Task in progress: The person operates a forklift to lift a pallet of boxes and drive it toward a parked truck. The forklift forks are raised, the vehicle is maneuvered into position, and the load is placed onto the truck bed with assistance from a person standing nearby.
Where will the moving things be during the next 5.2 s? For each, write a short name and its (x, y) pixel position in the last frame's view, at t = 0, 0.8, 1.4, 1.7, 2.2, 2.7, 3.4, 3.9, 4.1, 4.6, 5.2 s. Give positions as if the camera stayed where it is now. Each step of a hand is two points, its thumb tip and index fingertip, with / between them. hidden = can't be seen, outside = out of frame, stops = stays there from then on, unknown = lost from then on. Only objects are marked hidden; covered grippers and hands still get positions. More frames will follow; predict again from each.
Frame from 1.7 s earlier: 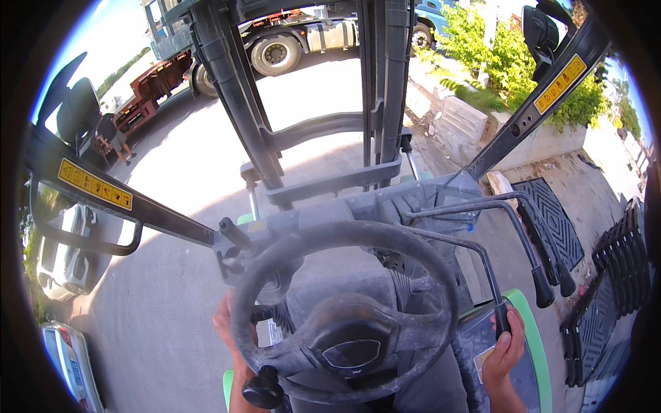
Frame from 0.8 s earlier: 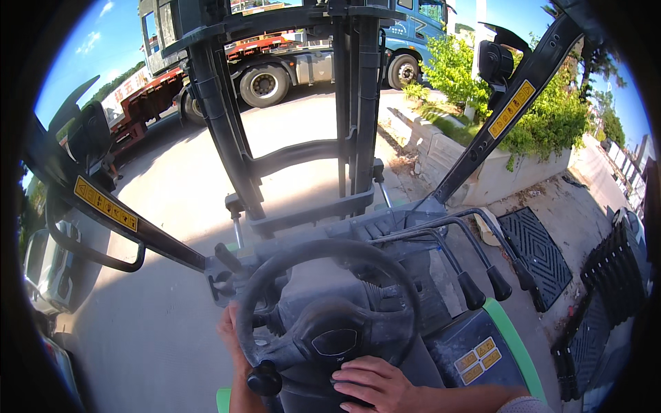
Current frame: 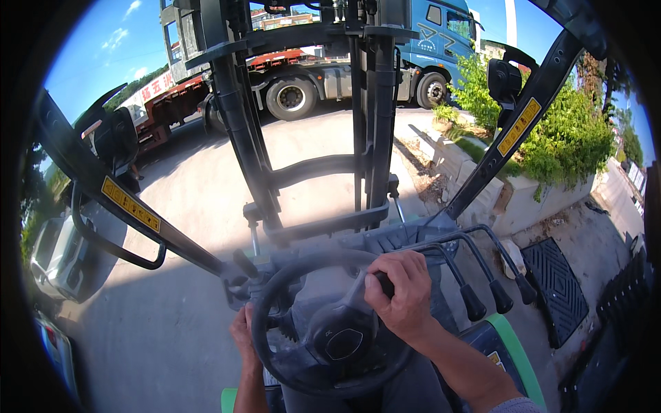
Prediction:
black steering wheel with knob: (337, 330) (342, 326) (333, 326) (333, 326) (333, 326) (333, 326) (324, 323) (314, 315) stops
short black-handled hydraulic lever: (472, 303) (472, 303) (472, 303) (472, 303) (472, 303) (472, 303) (472, 303) (472, 303) (472, 303) (440, 316) (405, 272)
medium black-handled hydraulic lever: (501, 297) (501, 297) (501, 297) (494, 259) (486, 239) (462, 292) stops
left hand: (248, 304)/(260, 316) (251, 301)/(263, 315) (247, 299)/(262, 309) (247, 299)/(261, 310) (245, 297)/(257, 310) (245, 296)/(255, 308) (240, 294)/(250, 310) (237, 288)/(247, 304) stops
right hand: (366, 288)/(370, 282) (348, 394)/(351, 391) (493, 315)/(502, 304) (494, 257)/(500, 250) (487, 233)/(494, 227) (429, 318)/(450, 297) (344, 364)/(351, 363) (251, 367)/(254, 364) (385, 345)/(392, 334) (444, 319)/(446, 306) (307, 365)/(306, 345)

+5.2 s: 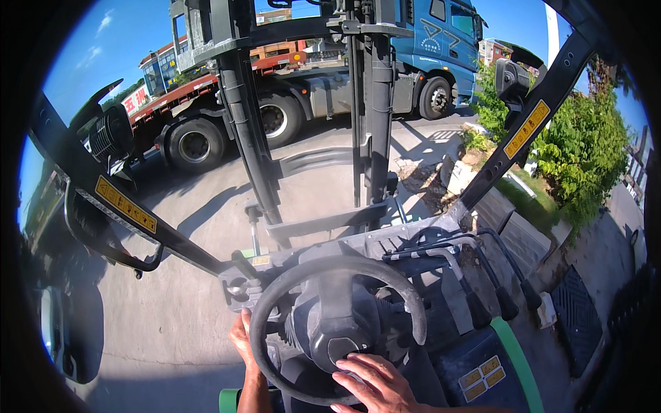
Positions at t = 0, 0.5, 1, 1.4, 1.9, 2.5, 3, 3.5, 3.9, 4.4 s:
black steering wheel with knob: (341, 339) (336, 334) (331, 327) (333, 321) (337, 311) (334, 304) (341, 292) (341, 292) (341, 292) (340, 278)
short black-handled hydraulic lever: (478, 311) (478, 311) (478, 311) (478, 311) (478, 311) (478, 311) (458, 229) (444, 191) (448, 216) (448, 216)
left hand: (243, 310)/(256, 328) (241, 305)/(255, 322) (240, 297)/(253, 311) (243, 292)/(257, 308) (248, 279)/(260, 297) (253, 271)/(263, 287) (256, 266)/(267, 282) (256, 261)/(266, 278) (256, 257)/(267, 273) (260, 251)/(266, 266)
right hand: (343, 404)/(343, 385) (397, 330)/(401, 324) (263, 380)/(259, 373) (393, 332)/(396, 328) (394, 319)/(398, 314) (296, 351)/(292, 338) (462, 231)/(461, 222) (451, 188)/(448, 179) (390, 291)/(390, 266) (280, 248)/(282, 236)

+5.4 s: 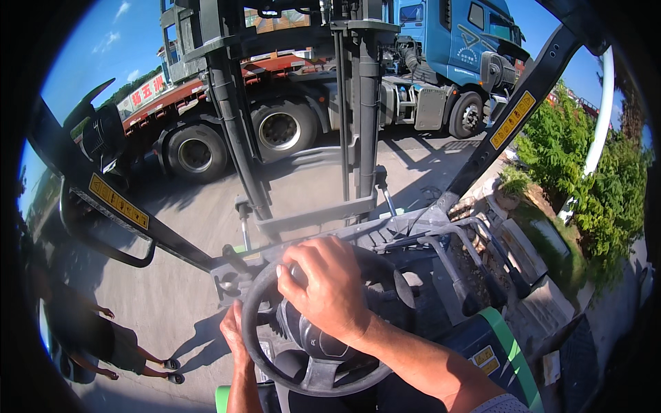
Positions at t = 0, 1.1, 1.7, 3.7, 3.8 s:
black steering wheel with knob: (328, 330) (315, 298) (321, 289) (319, 253) (319, 253)
medium black-handled hydraulic lever: (496, 292) (496, 292) (462, 194) (437, 168) (437, 168)
left hand: (235, 302)/(244, 319) (316, 240)/(311, 194) (313, 229)/(304, 183) (247, 225)/(250, 224) (250, 233)/(256, 235)
right hand: (284, 268)/(291, 258) (319, 228)/(331, 192) (463, 202)/(471, 192) (290, 165)/(291, 161) (282, 167)/(283, 163)

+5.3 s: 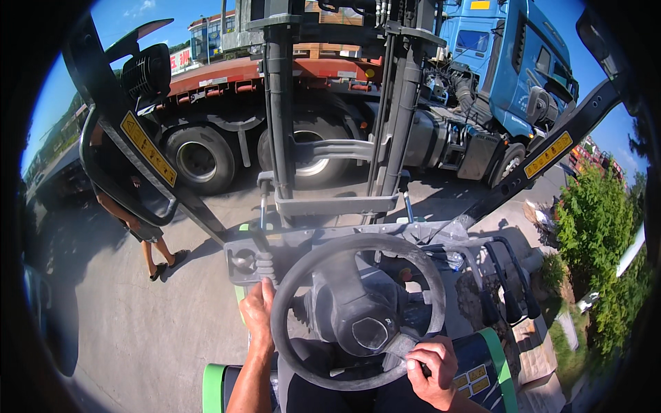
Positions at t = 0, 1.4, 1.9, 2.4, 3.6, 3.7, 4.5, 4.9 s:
black steering wheel with knob: (364, 320) (356, 303) (356, 303) (356, 287) (354, 254) (355, 254) (351, 236) (351, 236)
short black-handled hydraulic lever: (489, 308) (484, 263) (476, 264) (480, 279) stops
medium black-handled hydraulic lever: (512, 309) (512, 309) (512, 309) (512, 309) (512, 309) (512, 309) (486, 228) (486, 246)
left hand: (264, 280)/(271, 297) (260, 263)/(265, 284) (263, 254)/(267, 274) (265, 242)/(268, 261) (270, 217)/(275, 234) (271, 216)/(276, 233) (273, 200)/(278, 218) (272, 195)/(276, 213)
right hand: (405, 363)/(411, 355) (489, 256)/(487, 248) (480, 263)/(479, 255) (379, 329)/(381, 312) (322, 152)/(324, 145) (328, 150)/(330, 143) (474, 207)/(475, 202) (472, 230)/(477, 227)

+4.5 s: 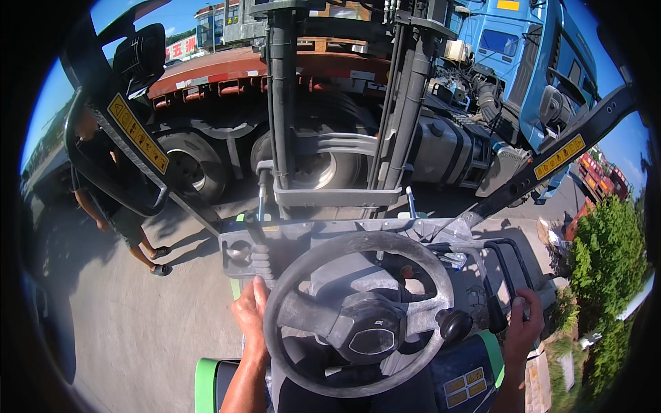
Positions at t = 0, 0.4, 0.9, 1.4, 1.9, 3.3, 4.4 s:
medium black-handled hydraulic lever: (518, 307) (510, 312) (509, 305) (506, 294) (498, 306) (485, 297) (486, 268)
left hand: (256, 279)/(265, 298) (255, 268)/(262, 288) (253, 262)/(261, 281) (256, 252)/(264, 273) (256, 246)/(262, 269) (259, 229)/(264, 250) (260, 216)/(263, 238)
right hand: (518, 301)/(520, 292) (503, 310)/(509, 302) (504, 301)/(508, 293) (501, 290)/(506, 283) (494, 308)/(500, 298) (480, 301)/(489, 292) (486, 273)/(490, 264)

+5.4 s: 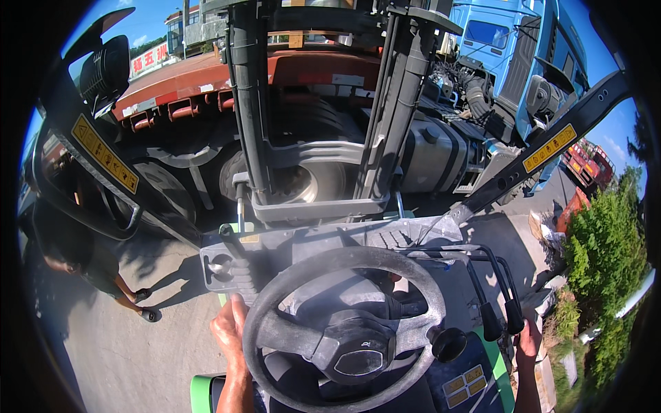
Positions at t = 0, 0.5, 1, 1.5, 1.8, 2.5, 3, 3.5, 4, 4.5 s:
short black-handled hydraulic lever: (491, 323) (491, 323) (491, 323) (491, 323) (491, 323) (491, 323) (478, 334) stops
long black-handled hydraulic lever: (522, 323) (520, 326) (524, 321) (535, 313) stops
left hand: (233, 295)/(244, 320) (231, 297)/(244, 320) (233, 297)/(246, 320) (235, 298)/(247, 320) (238, 305)/(245, 328) (257, 345)/(256, 347) (251, 338)/(252, 345) (252, 331)/(259, 345) stops
right hand: (524, 320)/(520, 318) (520, 329)/(516, 322) (530, 316)/(525, 312) (487, 355)/(493, 333) (431, 386)/(453, 356) (465, 351)/(482, 327) (479, 345)/(487, 327) stops

